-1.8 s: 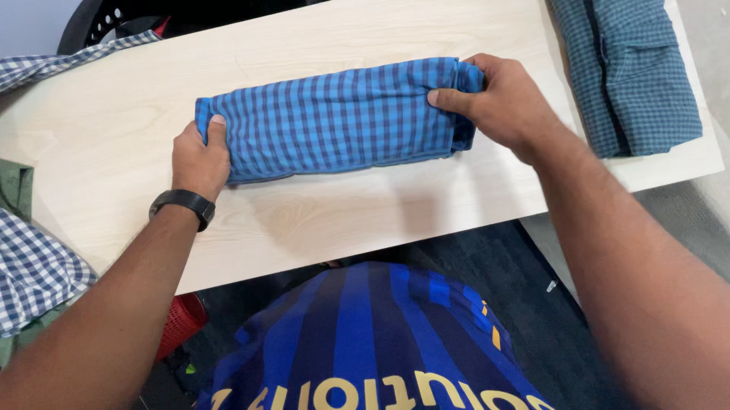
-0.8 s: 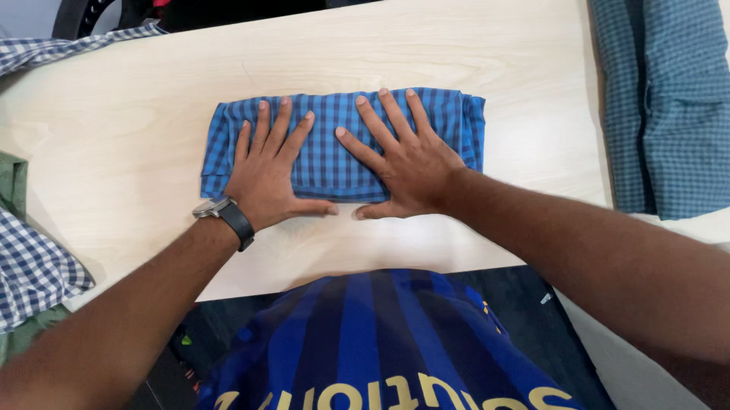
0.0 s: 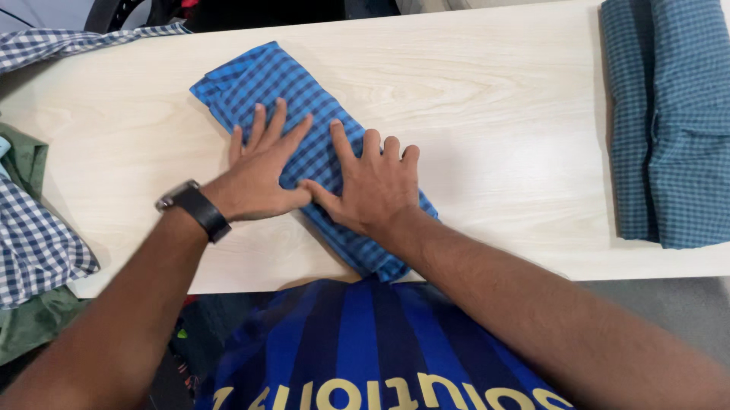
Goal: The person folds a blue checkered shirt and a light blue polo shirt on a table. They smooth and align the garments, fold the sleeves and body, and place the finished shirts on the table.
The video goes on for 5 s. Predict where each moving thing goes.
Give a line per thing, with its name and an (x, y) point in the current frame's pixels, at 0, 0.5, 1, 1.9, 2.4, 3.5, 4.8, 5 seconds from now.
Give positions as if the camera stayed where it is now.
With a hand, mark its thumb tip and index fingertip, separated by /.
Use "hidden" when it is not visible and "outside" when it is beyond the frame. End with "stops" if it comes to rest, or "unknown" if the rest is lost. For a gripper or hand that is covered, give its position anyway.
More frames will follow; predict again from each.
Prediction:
blue checkered shirt: (314, 154) (326, 176) (384, 206) (580, 184) outside (714, 157) (596, 141) (596, 141)
left hand: (310, 196)/(309, 113) (324, 174)/(321, 133) (373, 216)/(368, 167) (519, 218)/(520, 159) (643, 212)/(651, 152) (561, 240)/(550, 183) (358, 221)/(365, 192) (285, 209)/(280, 172)
right hand: (309, 193)/(339, 131) (340, 191)/(385, 181) (399, 217)/(401, 214) (573, 197)/(576, 184) (712, 192)/(729, 189) (663, 164)/(708, 118) (416, 205)/(423, 159) (376, 202)/(388, 159)

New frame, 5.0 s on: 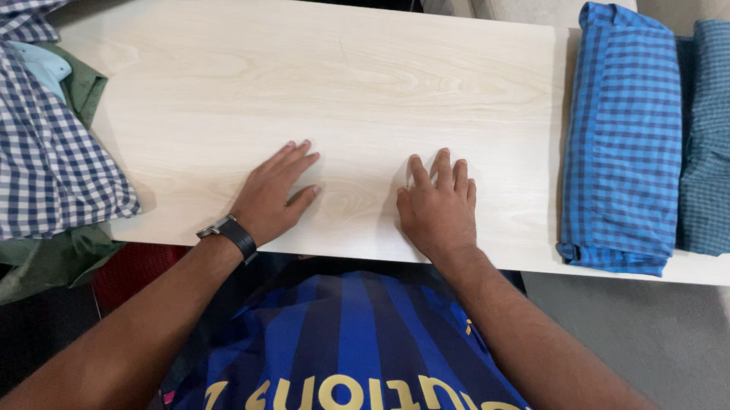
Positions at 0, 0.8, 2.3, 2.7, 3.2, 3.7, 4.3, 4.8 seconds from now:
light blue polo shirt: (43, 66) (43, 66) outside outside (31, 45) (125, 81) (160, 31) hidden
navy and white gingham shirt: (48, 159) (48, 159) outside outside outside outside outside outside
green patterned garment: (57, 260) (57, 260) (57, 260) (75, 70) (157, 101) stops
left hand: (315, 189)/(315, 155) (237, 194)/(209, 156) outside outside outside/(22, 26) (84, 94)/(22, 59) outside outside
right hand: (402, 195)/(417, 158) (324, 174)/(333, 135) (109, 89)/(141, 75) (91, 84)/(103, 107) (54, 35)/(76, 57) (124, 37)/(121, 77) outside unknown

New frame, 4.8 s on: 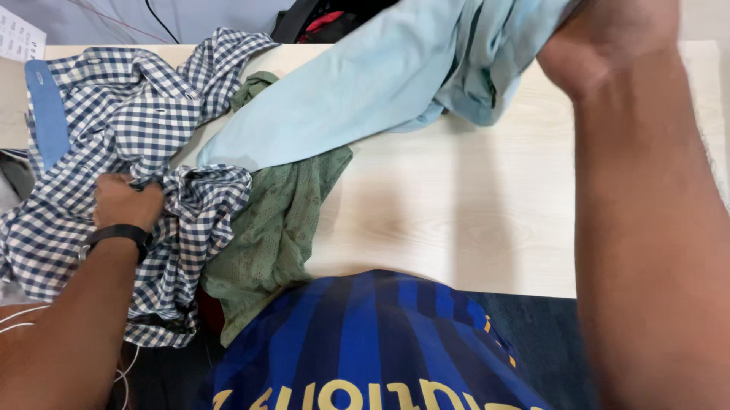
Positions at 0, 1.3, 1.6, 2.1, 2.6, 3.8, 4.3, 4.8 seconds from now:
light blue polo shirt: hidden (412, 162) (424, 182) (415, 190) (421, 181) (385, 66) (424, 135) (513, 161)
navy and white gingham shirt: (125, 154) (172, 225) stops
green patterned garment: (274, 222) (274, 222) (274, 222) (274, 222) (274, 222) (274, 222) (225, 246) (237, 182)
left hand: (153, 187)/(120, 182) (360, 175)/(369, 194) (381, 215)/(369, 232) (374, 217)/(366, 231) (379, 210)/(367, 222) (169, 66)/(208, 83) (316, 185)/(261, 152) (259, 170)/(212, 146)

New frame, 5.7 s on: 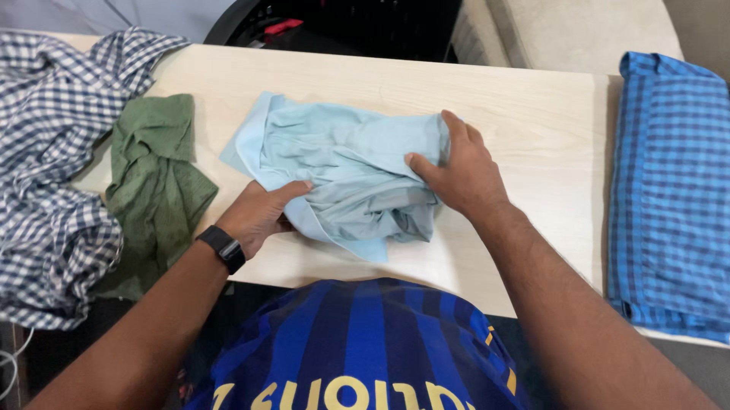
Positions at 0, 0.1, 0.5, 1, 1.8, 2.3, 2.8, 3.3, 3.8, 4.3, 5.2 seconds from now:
light blue polo shirt: (348, 171) (339, 172) (319, 176) (350, 142) (318, 180) (281, 169) (313, 201) (315, 193) (296, 168) (367, 156) (370, 190)
left hand: (308, 182)/(310, 176) (306, 190)/(308, 194) (289, 230)/(296, 228) (219, 180)/(220, 183) (254, 195)/(281, 216) (144, 225)/(173, 206) (211, 242)/(220, 243) (155, 202)/(185, 191) (42, 70)/(108, 45) (165, 72)/(182, 71) (301, 145)/(311, 160)
right hand: (409, 157)/(448, 112) (398, 172)/(425, 130) (382, 155)/(399, 148) (495, 90)/(483, 105) (349, 223)/(371, 236) (386, 99)/(351, 100) (406, 166)/(419, 153) (443, 119)/(438, 117) (488, 163)/(488, 171) (574, 122)/(563, 123) (428, 217)/(432, 197)

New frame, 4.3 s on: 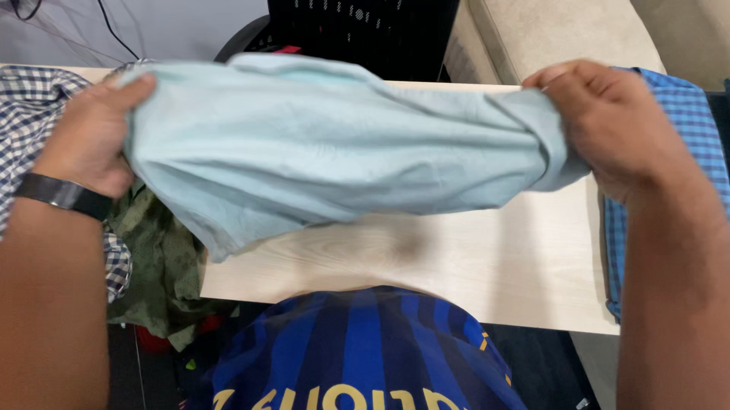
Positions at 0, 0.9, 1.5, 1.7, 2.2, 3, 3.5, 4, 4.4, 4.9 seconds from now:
light blue polo shirt: (348, 142) (357, 180) (344, 216) (341, 222) (345, 262) (357, 155) (363, 157) (362, 151) (366, 157) (372, 160)
left hand: (150, 77)/(167, 77) (287, 143)/(299, 158) (308, 194)/(320, 207) (305, 198)/(317, 206) (294, 238)/(301, 257) (281, 192)/(257, 228) (231, 163)/(251, 159) (261, 182)/(253, 201) (234, 164)/(236, 157) (210, 167)/(222, 159)
right hand: (534, 92)/(529, 98) (414, 200)/(416, 181) (373, 233)/(397, 217) (366, 236)/(394, 209) (391, 278)/(377, 255) (437, 188)/(458, 187) (448, 201)/(443, 199) (451, 225)/(454, 229) (480, 221)/(481, 215) (523, 219)/(520, 227)

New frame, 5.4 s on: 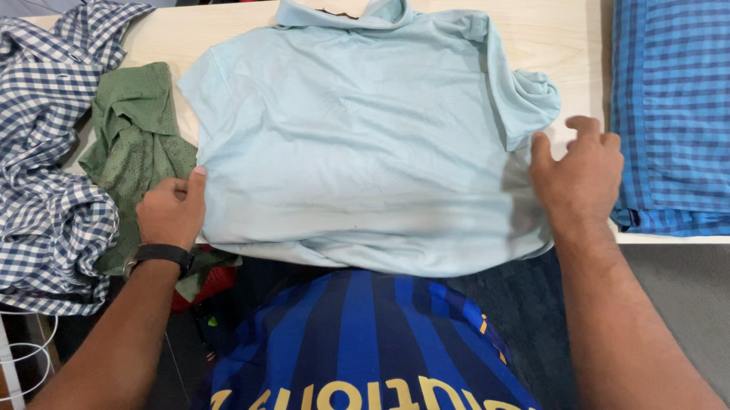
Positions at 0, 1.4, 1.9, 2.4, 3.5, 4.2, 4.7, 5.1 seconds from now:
light blue polo shirt: (365, 137) (368, 143) (384, 146) (372, 149) (368, 151) (367, 164) (372, 174) (363, 178)
left hand: (201, 172)/(190, 193) (167, 88)/(198, 71) (127, 95)/(108, 88) (136, 131)/(142, 122) (268, 201)/(229, 168) (224, 228)/(226, 233) (232, 256)/(239, 245) (213, 245)/(221, 250)
right hand: (533, 139)/(567, 124) (528, 96)/(536, 109) (603, 62)/(623, 66) (517, 66)/(538, 91) (486, 153)/(520, 157) (502, 226)/(509, 252) (493, 264)/(493, 280) (522, 252)/(520, 277)

